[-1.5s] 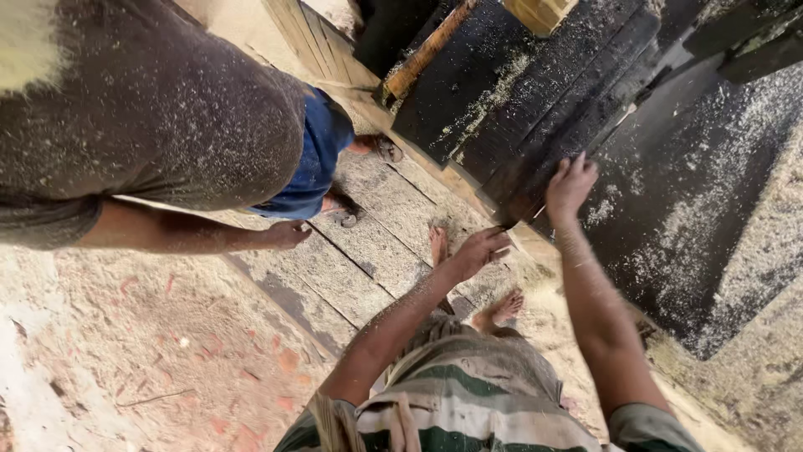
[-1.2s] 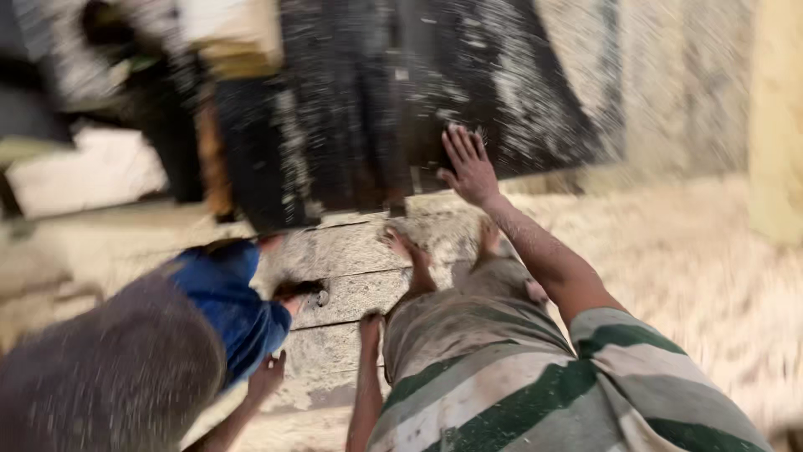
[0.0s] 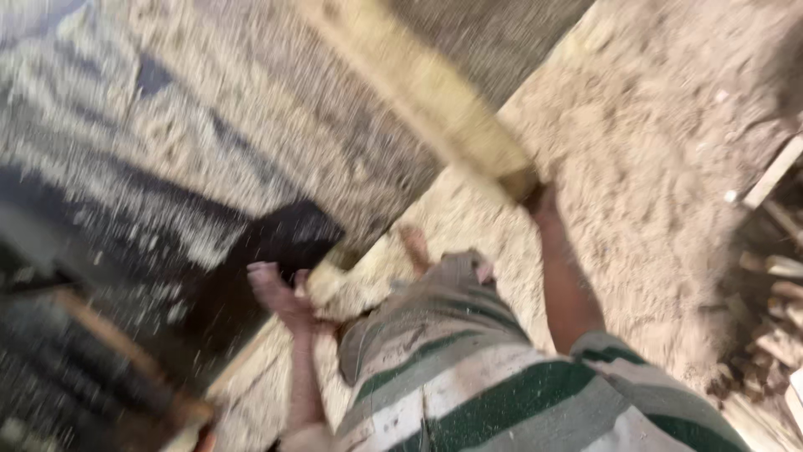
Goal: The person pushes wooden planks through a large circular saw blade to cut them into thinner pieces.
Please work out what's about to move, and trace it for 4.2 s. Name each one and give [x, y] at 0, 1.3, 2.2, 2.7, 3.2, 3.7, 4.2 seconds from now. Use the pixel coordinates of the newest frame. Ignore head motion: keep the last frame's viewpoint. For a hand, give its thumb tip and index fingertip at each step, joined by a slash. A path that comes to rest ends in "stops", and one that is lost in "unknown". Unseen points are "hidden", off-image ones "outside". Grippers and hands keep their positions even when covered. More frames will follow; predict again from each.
long squared wooden beam: [420, 94] [422, 89] [324, 244] [342, 275] [346, 357] [356, 368] [346, 387]
left hand: [300, 273]/[265, 268] [491, 237]/[474, 216] [347, 340]/[358, 324] [416, 386]/[396, 374] outside/[415, 435] outside outside
right hand: [559, 169]/[527, 170] [559, 140]/[527, 140] [408, 299]/[400, 305] [393, 316]/[393, 304] [411, 372]/[410, 356] [431, 394]/[432, 379] [414, 406]/[420, 379]

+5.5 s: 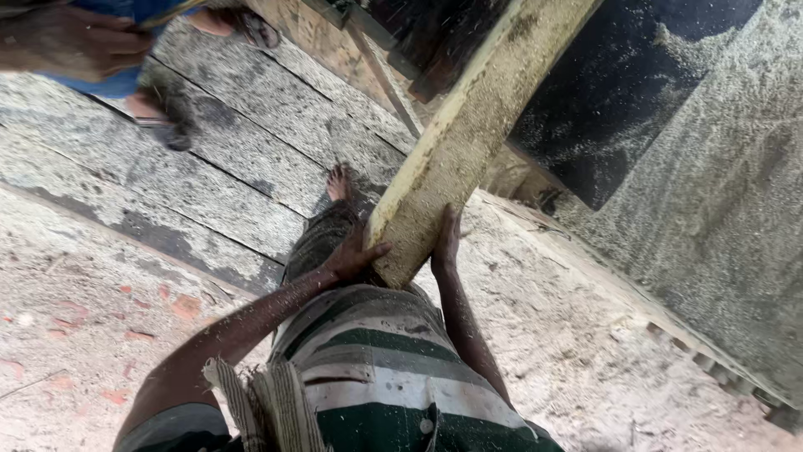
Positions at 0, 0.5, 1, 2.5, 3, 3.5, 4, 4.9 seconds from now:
long squared wooden beam: [470, 136] [471, 143] [473, 144] [527, 90] [535, 56] [523, 24] outside outside
left hand: [389, 248]/[377, 216] [400, 244]/[386, 211] [406, 238]/[392, 203] [461, 159]/[452, 110] [479, 103]/[471, 60] [509, 13]/outside outside unknown
right hand: [455, 214]/[451, 204] [462, 207]/[458, 198] [467, 204]/[467, 195] [519, 131]/[516, 130] [539, 83]/[530, 82] outside [524, 19]/[559, 23] outside

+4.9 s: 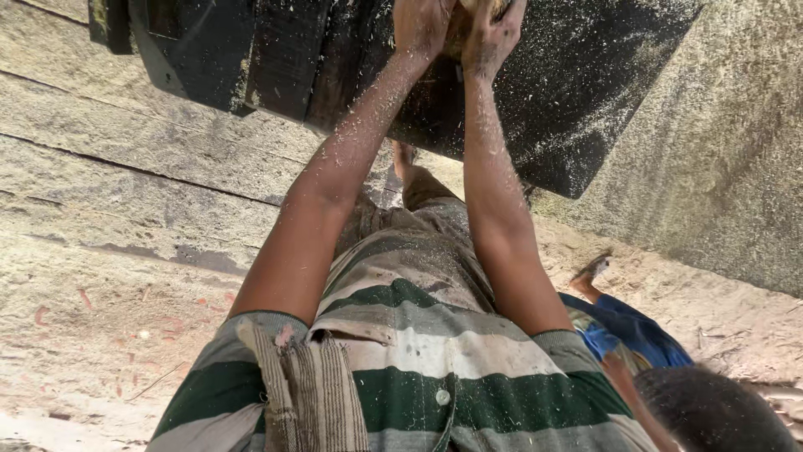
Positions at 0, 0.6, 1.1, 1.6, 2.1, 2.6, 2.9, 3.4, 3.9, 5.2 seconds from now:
long squared wooden beam: [462, 19] hidden hidden hidden hidden [512, 77] [465, 127] [441, 165] [387, 211] [432, 222]

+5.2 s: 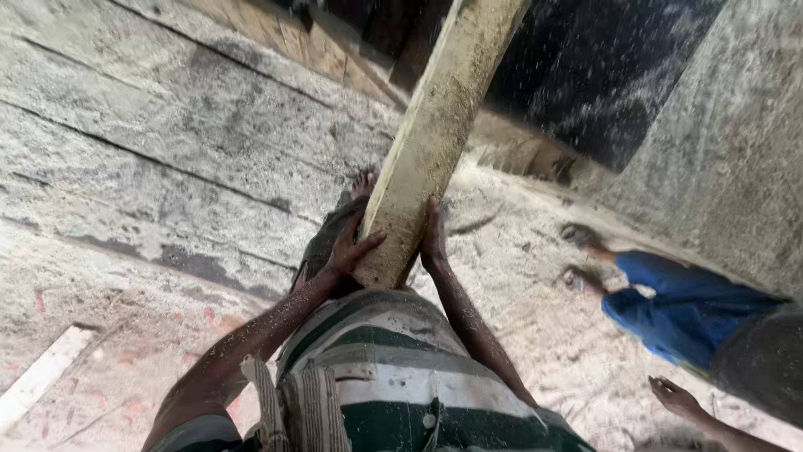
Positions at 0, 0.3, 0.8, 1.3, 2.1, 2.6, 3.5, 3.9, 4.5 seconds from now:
long squared wooden beam: [437, 138] [461, 134] [484, 119] [528, 67] outside outside outside outside outside
left hand: [382, 237]/[370, 212] [405, 228]/[389, 200] [434, 211]/[416, 187] [476, 154]/[455, 111] [514, 25]/outside outside outside outside [381, 185]/[376, 185]
right hand: [438, 208]/[430, 200] [461, 201]/[456, 189] [490, 176]/[476, 170] [518, 133]/[522, 126] [570, 17]/[557, 22] outside outside outside outside

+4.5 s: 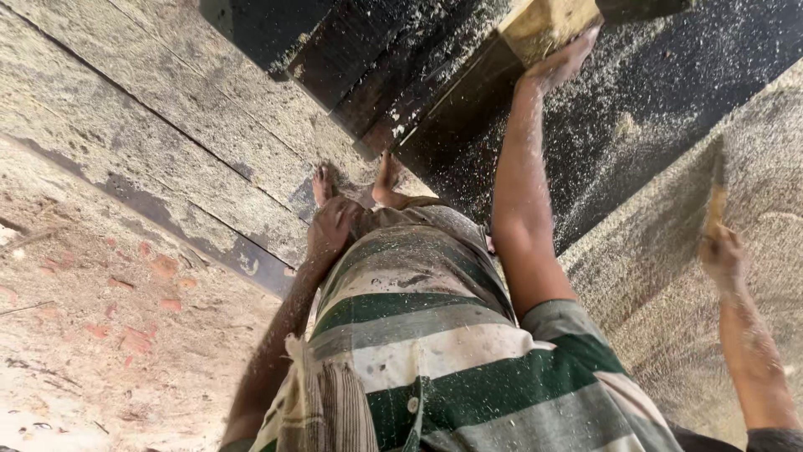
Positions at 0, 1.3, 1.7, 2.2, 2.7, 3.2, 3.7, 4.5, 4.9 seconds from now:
long squared wooden beam: [550, 25] hidden hidden [475, 196] [452, 206] [444, 211] [459, 215] [470, 200] [474, 196]
left hand: [353, 210]/[348, 207] outside outside [456, 225]/[438, 203] [398, 288]/[384, 252] [383, 298]/[368, 263] [389, 312]/[379, 271] [404, 297]/[386, 253] [411, 293]/[394, 245]
right hand: [576, 25]/[600, 22] [432, 187]/[446, 164] [507, 184]/[529, 162] [519, 188]/[500, 166] [447, 245]/[427, 228] [439, 264]/[423, 244] [439, 270]/[430, 251] [455, 259]/[447, 237] [462, 247]/[453, 227]

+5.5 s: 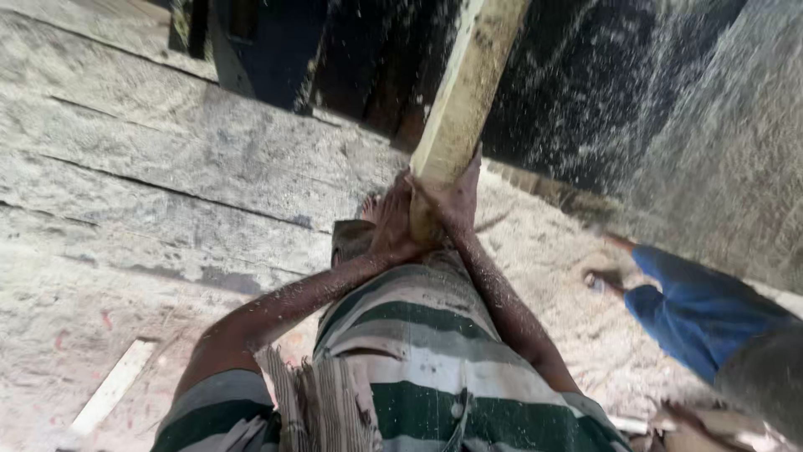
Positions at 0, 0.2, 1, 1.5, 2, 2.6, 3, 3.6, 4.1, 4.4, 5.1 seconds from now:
long squared wooden beam: [464, 107] [467, 93] [516, 20] outside outside outside outside outside outside outside outside
left hand: [440, 194]/[424, 161] [446, 181]/[424, 150] [471, 92]/[471, 85] [498, 53]/outside [475, 13]/outside outside outside [409, 18]/outside [356, 42]/[346, 16] [349, 98]/[337, 76] [259, 11]/outside
right hand: [411, 174]/[479, 141] [418, 156]/[484, 124] [458, 74]/[523, 49] outside [515, 30]/[525, 17] [525, 15]/[523, 3] outside outside outside outside [507, 126]/[522, 110]

